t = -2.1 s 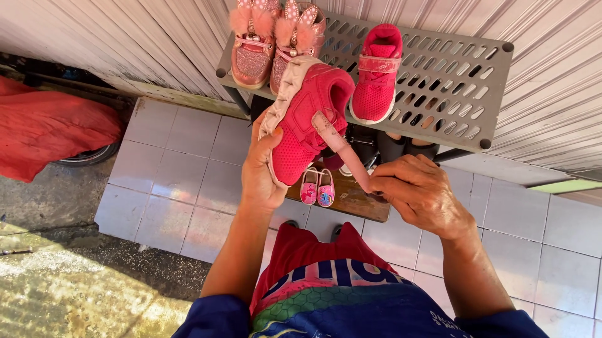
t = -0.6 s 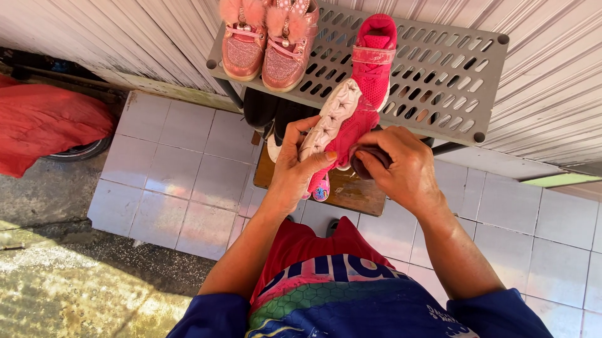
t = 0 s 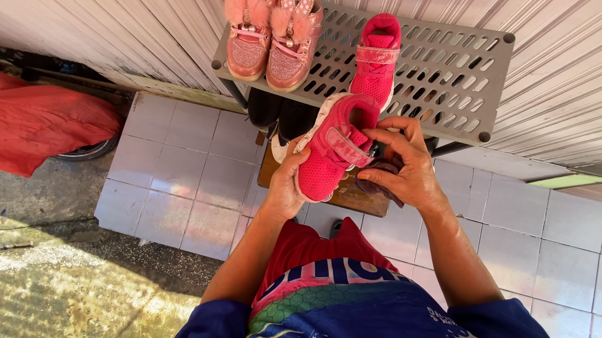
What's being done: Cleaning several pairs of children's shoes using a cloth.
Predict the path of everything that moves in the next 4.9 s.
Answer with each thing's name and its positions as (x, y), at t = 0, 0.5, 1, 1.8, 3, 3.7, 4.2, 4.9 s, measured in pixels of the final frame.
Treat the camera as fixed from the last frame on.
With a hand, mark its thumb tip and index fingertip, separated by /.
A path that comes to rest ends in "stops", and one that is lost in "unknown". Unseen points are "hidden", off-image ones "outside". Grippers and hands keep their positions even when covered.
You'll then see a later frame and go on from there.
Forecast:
red velcro-strap sneaker: (336, 147) (342, 160) (347, 169) (350, 192) (300, 215) (283, 166) (283, 158) (283, 157)
dark brown cloth: (379, 180) (377, 180) (378, 185) (394, 192) (332, 176) (296, 146) (299, 156) (308, 163)
left hand: (311, 149)/(314, 135) (318, 168)/(310, 125) (345, 183)/(339, 166) (353, 206)/(333, 192) (276, 211)/(273, 199) (268, 160)/(262, 182) (259, 162)/(258, 178) (263, 162)/(259, 177)
right hand: (356, 173)/(366, 131) (359, 168)/(367, 152) (361, 179)/(370, 161) (364, 188)/(362, 168) (322, 176)/(307, 163) (294, 160)/(289, 133) (310, 169)/(292, 161) (309, 174)/(293, 166)

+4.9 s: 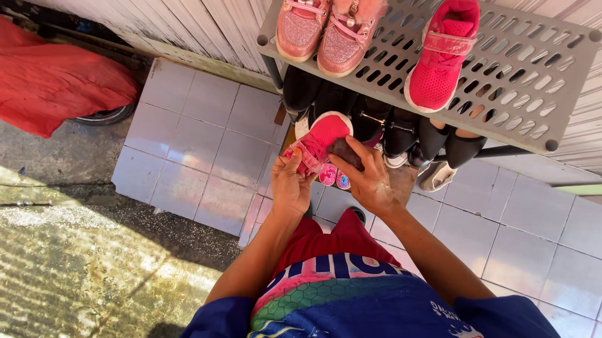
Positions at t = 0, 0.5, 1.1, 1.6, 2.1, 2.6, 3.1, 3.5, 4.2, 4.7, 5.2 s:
red velcro-strap sneaker: (318, 144) (323, 137) (362, 152) (310, 151) (331, 159) (352, 159) (383, 160) (407, 128) (409, 66) (439, 35) (437, 31)
dark brown cloth: (346, 153) (352, 161) (340, 147) (327, 133) (385, 140) (392, 147) (419, 142) (417, 150) (451, 115) (472, 101) (486, 99)
left hand: (296, 147)/(291, 163) (289, 146)/(296, 145) (328, 159)/(319, 155) (316, 151)/(307, 139) (313, 150)/(301, 138) (330, 149)/(317, 140) (344, 172)/(336, 143) (350, 145)/(350, 141) (365, 93)/(367, 98) (402, 91)/(364, 68) (398, 81)/(369, 60)
right hand: (346, 165)/(330, 155) (345, 174)/(337, 168) (365, 176)/(368, 127) (318, 171)/(312, 134) (383, 162)/(376, 146) (382, 156)/(393, 129) (411, 142)/(413, 119) (395, 149)/(420, 117) (457, 121)/(465, 84) (454, 119)/(486, 68) (476, 109)/(490, 67)

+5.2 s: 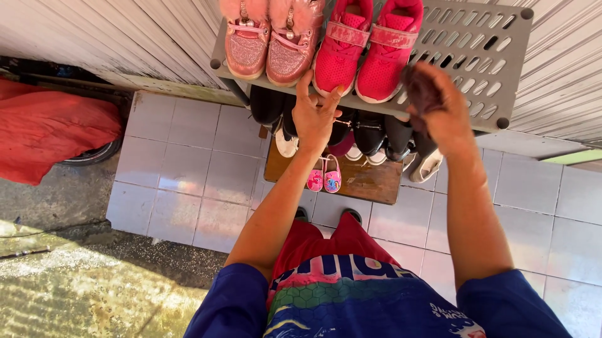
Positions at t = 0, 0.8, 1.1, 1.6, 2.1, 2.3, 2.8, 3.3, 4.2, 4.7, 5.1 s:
red velcro-strap sneaker: (342, 47) (380, 51) stops
dark brown cloth: (421, 96) (412, 105) (348, 184) (353, 180) (355, 164) (358, 165) (359, 187) (408, 186) (435, 171) (451, 165) (446, 161)
pink slip-on shoe with blue pony: (332, 176) (332, 176) (332, 176) (332, 176) (358, 120) (360, 124) (365, 128) (430, 175) (403, 171) (408, 174) (435, 194)
left hand: (340, 90)/(312, 73) (323, 132)/(307, 111) (322, 183)/(324, 173) (318, 184)/(323, 173) (321, 184)/(327, 168) (323, 183)/(326, 168) (328, 157)/(339, 163) (361, 195)/(363, 155) (357, 214)/(376, 153) (351, 217)/(370, 159) (352, 228)/(379, 176)
right hand: (415, 106)/(418, 66) (411, 106)/(420, 71) (350, 183)/(343, 165) (365, 180)/(352, 174) (364, 163)/(357, 160) (366, 162)/(360, 160) (357, 188)/(349, 180) (398, 186)/(398, 168) (428, 169)/(417, 161) (445, 158)/(434, 147) (439, 162)/(435, 150)

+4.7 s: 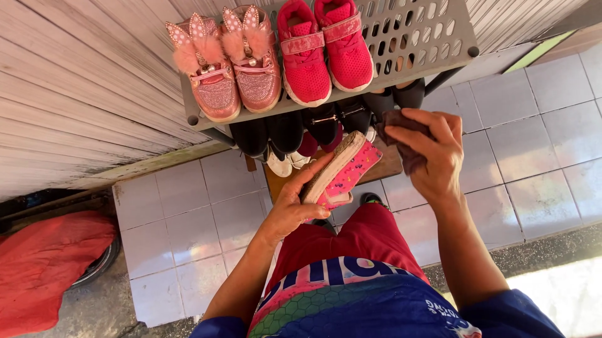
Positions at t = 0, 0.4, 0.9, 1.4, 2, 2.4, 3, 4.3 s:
dark brown cloth: (404, 139) (402, 135) (488, 146) (464, 174) (433, 181) (429, 178) (410, 186) (434, 165)
pink slip-on shoe with blue pony: (342, 175) (391, 182) (575, 140) (526, 142) (434, 161) (456, 170) (453, 163) (480, 139)
left hand: (335, 221)/(332, 159) (339, 231)/(347, 171) (388, 219)/(399, 154) (376, 160)/(384, 138) (332, 159)/(358, 162) (345, 162)/(370, 173) (341, 149)/(373, 155) (378, 144)/(359, 129)
right hand: (397, 134)/(384, 128) (397, 139)/(389, 128) (472, 140)/(465, 128) (452, 174)/(439, 163) (424, 202)/(405, 187) (414, 184)/(402, 169) (419, 213)/(386, 187) (422, 170)/(408, 158)

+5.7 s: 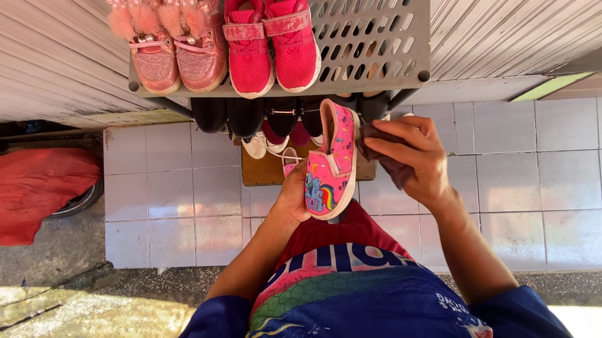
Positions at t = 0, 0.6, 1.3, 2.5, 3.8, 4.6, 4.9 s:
dark brown cloth: (384, 153) (414, 157) (414, 153) (381, 156) (355, 181) (332, 175) (336, 171)
pink slip-on shoe with blue pony: (332, 161) (343, 176) (342, 177) (336, 173) (330, 178) (299, 201) (294, 201)
left hand: (315, 157)/(327, 161) (328, 172)/(348, 163) (328, 172)/(347, 160) (316, 159)/(327, 138) (328, 166)/(324, 136) (309, 202)/(305, 159) (280, 204)/(291, 172)
right hand: (373, 154)/(364, 140) (399, 153)/(389, 137) (397, 155)/(389, 140) (370, 151)/(364, 136) (351, 204)/(332, 181) (319, 181)/(309, 174) (316, 177)/(310, 164)

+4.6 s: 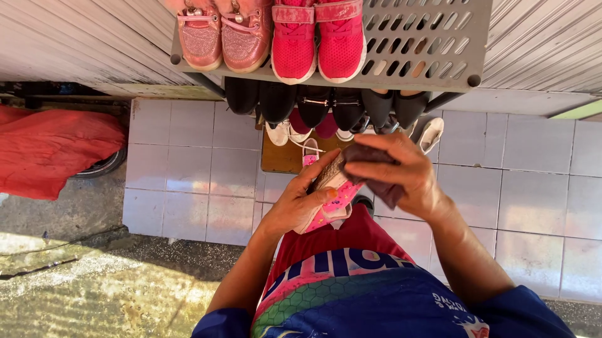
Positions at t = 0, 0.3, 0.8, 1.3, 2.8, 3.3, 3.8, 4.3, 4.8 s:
dark brown cloth: (373, 172) (378, 168) (366, 170) (357, 186) (368, 176) (354, 183) (341, 190) (346, 183) (349, 177)
pink slip-on shoe with blue pony: (331, 193) (326, 193) (313, 199) (306, 189) (316, 186) (305, 185) (300, 176) (297, 171) (306, 176)
left hand: (343, 196)/(342, 153) (313, 195)/(325, 163) (296, 183)/(315, 168) (295, 167)/(316, 155) (297, 158)/(324, 151) (282, 160)/(314, 160) (279, 153)/(301, 148) (279, 152)/(274, 133) (288, 154)/(285, 130)
right hand: (359, 176)/(349, 167) (355, 171)/(352, 157) (349, 163)/(349, 142) (344, 182)/(336, 168) (352, 176)/(343, 158) (339, 192)/(334, 167) (329, 207)/(318, 180) (335, 193)/(325, 169) (341, 182)/(330, 163)

